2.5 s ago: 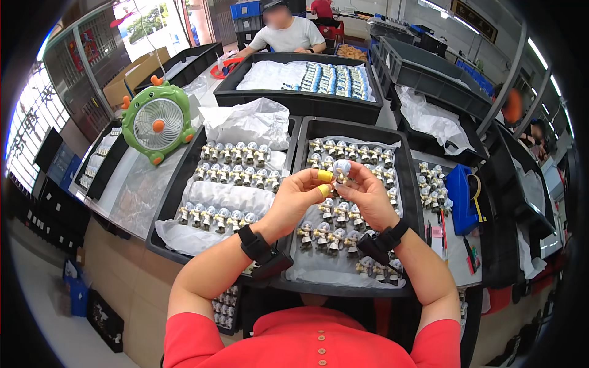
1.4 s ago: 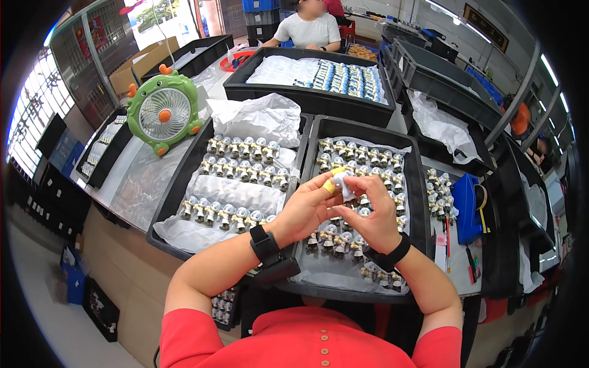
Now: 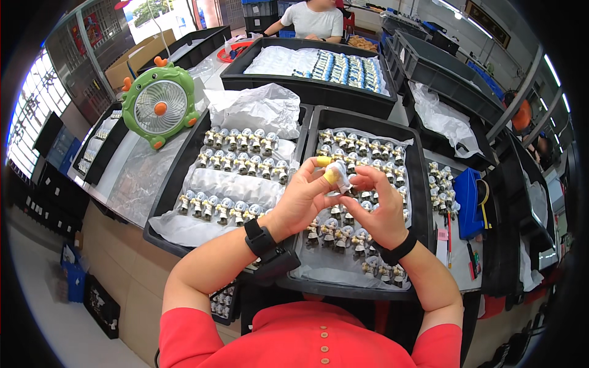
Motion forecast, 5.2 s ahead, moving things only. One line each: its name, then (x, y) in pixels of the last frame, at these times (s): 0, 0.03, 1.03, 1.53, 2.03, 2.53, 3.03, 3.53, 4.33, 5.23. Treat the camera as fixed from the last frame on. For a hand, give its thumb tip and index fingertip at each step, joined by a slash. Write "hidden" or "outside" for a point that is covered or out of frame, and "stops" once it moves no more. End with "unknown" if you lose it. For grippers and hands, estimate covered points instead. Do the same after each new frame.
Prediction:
small white and gold figurine: (339, 177) (342, 177) (344, 178) (349, 174) (357, 165) (371, 156) (373, 157) (509, 260) hidden hidden
left hand: (330, 170)/(336, 159) (330, 170)/(336, 160) (341, 189)/(346, 161) (339, 188)/(341, 155) (338, 187)/(340, 156) (334, 185)/(336, 159) (333, 185)/(335, 160) (327, 183)/(328, 159) (323, 185)/(329, 170) (247, 154)/(244, 150)
right hand: (347, 200)/(360, 169) (349, 197)/(360, 168) (348, 192)/(342, 174) (354, 185)/(349, 168) (360, 176)/(358, 158) (372, 166)/(370, 151) (373, 166)/(370, 153) (501, 268)/(507, 248) (433, 349)/(441, 341) (481, 218)/(480, 208)

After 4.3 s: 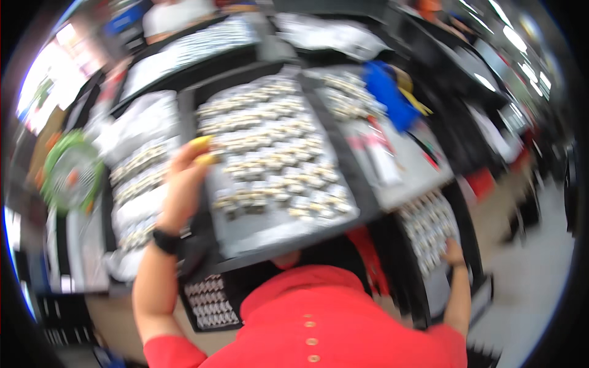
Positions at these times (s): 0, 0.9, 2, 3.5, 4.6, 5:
small white and gold figurine: (172, 168) (172, 168) (179, 166) (203, 149) (165, 154) (182, 165)
left hand: (209, 159)/(210, 142) (145, 172)/(143, 169) (182, 170)/(186, 153) (210, 164)/(199, 119) (170, 155)/(168, 140) (179, 165)/(182, 153)
right hand: (440, 252)/(443, 240) (391, 98)/(382, 88) (243, 128)/(236, 126) (221, 165)/(209, 132) (232, 135)/(231, 101) (238, 126)/(236, 102)

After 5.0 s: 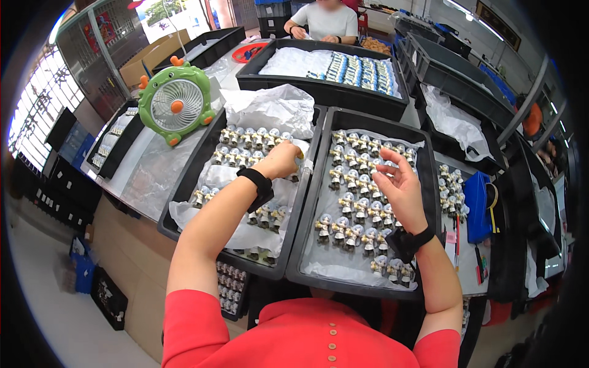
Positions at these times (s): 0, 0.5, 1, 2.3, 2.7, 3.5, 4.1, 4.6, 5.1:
small white and gold figurine: (379, 266) (379, 266) (381, 263) (364, 186) (367, 186) (368, 186) (361, 182) (356, 189) (356, 186)
left hand: (291, 167)/(298, 158) (319, 155)/(320, 142) (375, 203)/(381, 192) (360, 193)/(364, 176) (365, 201)/(366, 178) (359, 193)/(362, 174) (352, 177)/(363, 169) (345, 173)/(365, 178) (345, 173)/(366, 172)
right hand: (376, 176)/(381, 154) (356, 198)/(356, 194) (383, 262)/(386, 253) (371, 194)/(367, 171) (368, 197)/(371, 171) (366, 195)/(377, 183) (364, 201)/(374, 182) (366, 199)/(375, 173) (377, 189)/(379, 172)

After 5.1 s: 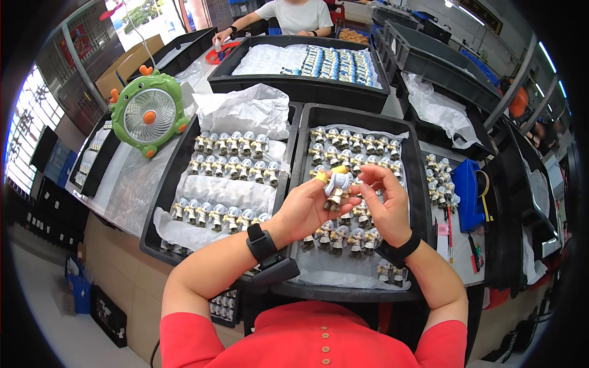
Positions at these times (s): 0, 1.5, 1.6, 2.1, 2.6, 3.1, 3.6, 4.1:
small white and gold figurine: (337, 189) (350, 180) (350, 180) (350, 178) (351, 179) (350, 179) (326, 164) (232, 136)
left hand: (325, 174)/(347, 171) (338, 188)/(343, 162) (340, 190)/(343, 161) (342, 193)/(341, 158) (345, 197)/(344, 160) (343, 196)/(343, 164) (331, 170)/(326, 145) (238, 133)/(237, 126)
right hand: (361, 189)/(362, 171) (347, 210)/(359, 160) (347, 211)/(358, 160) (348, 207)/(358, 158) (346, 208)/(358, 160) (345, 208)/(355, 161) (343, 204)/(354, 162) (358, 187)/(364, 157)

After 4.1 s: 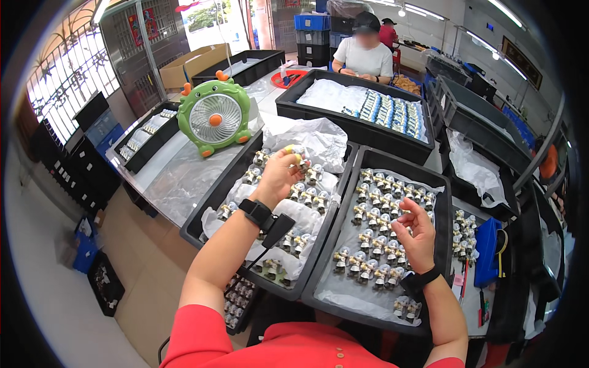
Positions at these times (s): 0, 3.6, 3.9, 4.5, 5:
small white and gold figurine: (297, 159) (331, 180) stops
left hand: (303, 158)/(303, 152) (268, 216)/(273, 194) (262, 218)/(263, 196) (258, 220)/(257, 198) (293, 178)/(299, 157)
right hand: (395, 227)/(405, 201) (399, 224)/(396, 221) unknown

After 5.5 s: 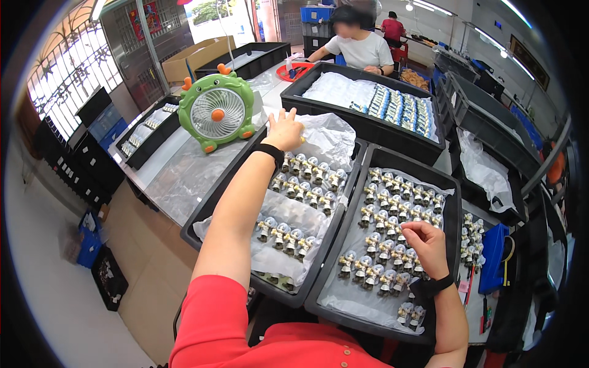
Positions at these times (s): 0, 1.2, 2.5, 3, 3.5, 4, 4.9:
crumpled white paper sheet: (318, 136) (264, 149) (279, 198) (270, 198) (275, 214) (274, 216) (280, 217)
left hand: (298, 141)/(301, 128) (256, 186)/(263, 177) (233, 250)/(240, 249) (223, 243)/(230, 236) (239, 198)/(240, 180) (223, 202)/(240, 196) (278, 201)/(283, 184)

